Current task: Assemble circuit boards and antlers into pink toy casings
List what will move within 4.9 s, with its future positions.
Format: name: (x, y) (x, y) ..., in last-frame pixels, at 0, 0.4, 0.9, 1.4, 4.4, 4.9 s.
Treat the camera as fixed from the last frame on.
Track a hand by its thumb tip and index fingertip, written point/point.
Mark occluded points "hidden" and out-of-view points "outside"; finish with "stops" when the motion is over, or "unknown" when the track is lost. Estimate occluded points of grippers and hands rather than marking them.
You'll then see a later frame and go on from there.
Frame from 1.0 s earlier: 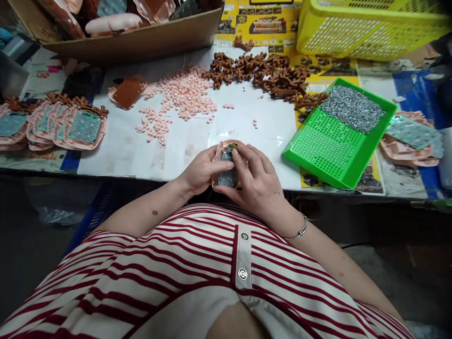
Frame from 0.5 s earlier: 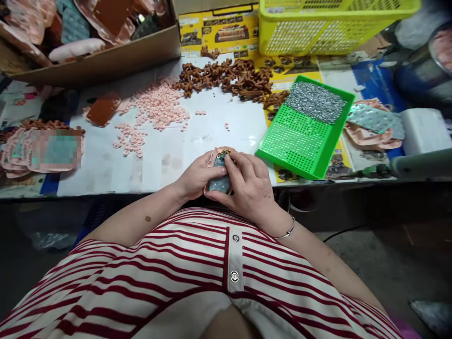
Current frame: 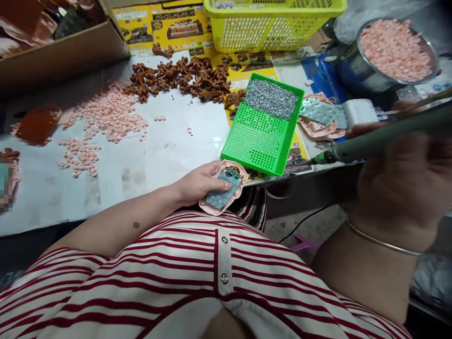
electric screwdriver: (395, 137) (357, 134) (327, 132) hidden (350, 134) (358, 143)
left hand: (236, 189)/(241, 177) (239, 183)/(240, 172) (240, 181)/(240, 172) (239, 183)/(240, 174) (241, 181)/(238, 172) (236, 179)/(234, 171)
right hand: (390, 136)/(397, 110) (320, 141)/(342, 114) (288, 144)/(295, 108) unknown

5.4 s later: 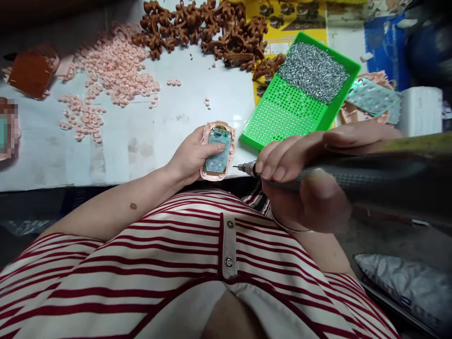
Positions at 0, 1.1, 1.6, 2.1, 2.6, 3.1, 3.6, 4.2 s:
pink toy casing with fitted circuit board: (218, 152) (217, 150) (213, 155) (136, 142) (129, 147) (133, 147) (129, 143) (122, 144)
left hand: (230, 149)/(228, 131) (229, 146)/(228, 131) (224, 152)/(227, 140) (139, 133)/(148, 121) (128, 135)/(142, 128) (133, 135)/(149, 128) (129, 130)/(146, 125) (116, 131)/(136, 122)
right hand: (304, 174)/(300, 160) (246, 179)/(258, 169) (250, 201)/(263, 152) (166, 75)/(164, 42) (139, 24)/(149, 17) outside/(171, 11) (176, 30)/(175, 31) (150, 66)/(161, 53)

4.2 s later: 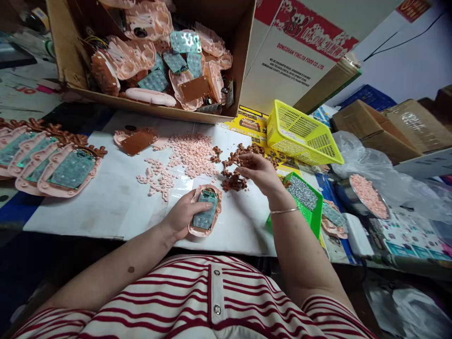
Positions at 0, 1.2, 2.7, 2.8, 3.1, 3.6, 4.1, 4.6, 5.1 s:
pink toy casing with fitted circuit board: (205, 210) (210, 221) (215, 223) (214, 225) (216, 230) (215, 230) (215, 230) (214, 233) (214, 234)
brown plastic antlers: (240, 166) (230, 205) (232, 211) (232, 215) (231, 217) (234, 204) (234, 205) (230, 207) (231, 211)
left hand: (217, 203)/(215, 194) (218, 218)/(223, 206) (227, 221)/(223, 204) (226, 224)/(223, 205) (227, 229)/(226, 211) (230, 230)/(228, 218) (231, 230)/(228, 218) (230, 233)/(229, 221) (230, 237)/(229, 225)
right hand: (235, 167)/(236, 160) (234, 207)/(233, 206) (237, 213)/(230, 207) (237, 214)/(230, 209) (234, 214)/(229, 209) (242, 211)/(240, 205) (243, 212)/(240, 206) (240, 217)/(237, 213) (243, 215)/(237, 205)

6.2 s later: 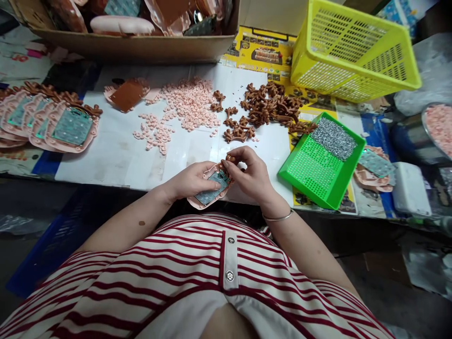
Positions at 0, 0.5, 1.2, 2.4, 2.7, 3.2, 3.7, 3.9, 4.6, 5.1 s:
pink toy casing with fitted circuit board: (210, 186) (211, 181) (67, 129) (80, 137) stops
brown plastic antlers: (226, 164) (225, 156) (89, 114) (96, 114) stops
pink toy casing: (126, 94) (126, 94) (126, 94) (142, 93) (144, 94) (200, 135) (208, 142) (211, 143) (212, 149) (222, 159)
brown and green circuit board: (126, 95) (126, 95) (126, 95) (121, 79) (139, 82) (199, 124) (229, 116) (242, 122) (232, 124) (232, 131)
small round black speaker: (117, 82) (117, 82) (117, 82) hidden hidden hidden (208, 134) (211, 133) (220, 141) (224, 151)
left hand: (222, 189)/(225, 175) (222, 179)/(224, 171) (89, 129)/(68, 109) (130, 98)/(130, 81) (149, 103)/(142, 75) (189, 130)/(207, 101) (201, 153)/(205, 115) (204, 154)/(213, 118) (217, 165)/(220, 107) (221, 172)/(223, 124)
right hand: (225, 163)/(228, 158) (233, 161)/(231, 158) (224, 167)/(225, 167) (219, 165)/(220, 169) (208, 158)/(209, 157) (194, 142)/(201, 108) (222, 127)/(224, 123) (229, 130)/(241, 116) (224, 144)/(220, 142) (238, 153)/(236, 150)

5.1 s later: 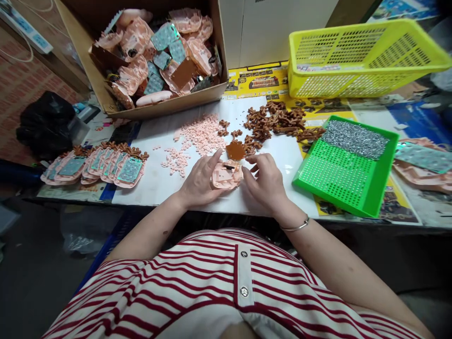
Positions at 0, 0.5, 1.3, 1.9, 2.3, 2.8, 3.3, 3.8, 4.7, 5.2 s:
pink toy casing: (227, 174) (231, 177) (235, 177) (233, 188) (235, 191) (265, 178) (241, 188) (241, 194) (228, 180) (231, 199)
brown and green circuit board: (235, 151) (237, 152) (240, 153) (256, 168) (256, 168) (325, 179) (261, 212) (252, 212) (246, 202) (260, 183)
small round black speaker: (230, 168) (236, 166) (264, 172) (266, 183) (268, 184) (289, 183) (270, 180) (253, 179) (228, 166) (233, 182)
left hand: (230, 186)/(221, 147) (234, 188)/(228, 152) (237, 190)/(236, 148) (235, 197)/(226, 160) (242, 197)/(237, 174) (248, 186)/(264, 177) (247, 195)/(251, 170) (253, 202)/(256, 173) (235, 168)/(233, 163) (235, 177)/(242, 179)
right hand: (243, 168)/(241, 165) (248, 167)/(247, 168) (261, 176)/(256, 167) (266, 185)/(262, 183) (266, 182)/(260, 184) (280, 173)/(268, 166) (265, 185)/(259, 178) (256, 181)/(248, 174) (252, 206)/(248, 172) (257, 189)/(253, 183)

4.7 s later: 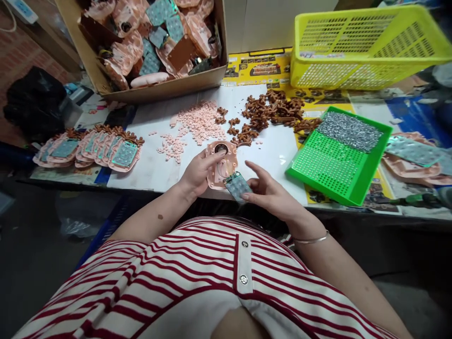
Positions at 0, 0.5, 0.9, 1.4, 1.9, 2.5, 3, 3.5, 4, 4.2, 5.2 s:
pink toy casing: (221, 165) (223, 184) (228, 190) (229, 192) (230, 190) (230, 190) (230, 190) stops
brown and green circuit board: (239, 187) (252, 167) (243, 158) (234, 165) (236, 158) (245, 155) (253, 156) (248, 159) (243, 161) (242, 159) (253, 172)
small round black speaker: (221, 150) (227, 166) (231, 174) (234, 175) (234, 173) (233, 173) (232, 173) (231, 173) (234, 173) stops
left hand: (229, 153)/(228, 148) (229, 161)/(235, 165) (241, 185)/(240, 174) (247, 181)/(243, 171) (246, 178)/(244, 170) (243, 173)/(236, 174) (241, 179)/(241, 173) (240, 179)/(240, 174) (240, 180)/(236, 175) (245, 181)/(238, 175) (243, 182)/(241, 178)
right hand: (243, 190)/(242, 159) (248, 172)/(245, 167) (242, 158)/(241, 156) (236, 165)/(236, 164) (234, 165)/(235, 160) (241, 157)/(248, 156) (251, 160)/(263, 136) (244, 173)/(244, 153) (237, 157)/(236, 149) (238, 150)/(235, 146) (259, 170)/(254, 172)

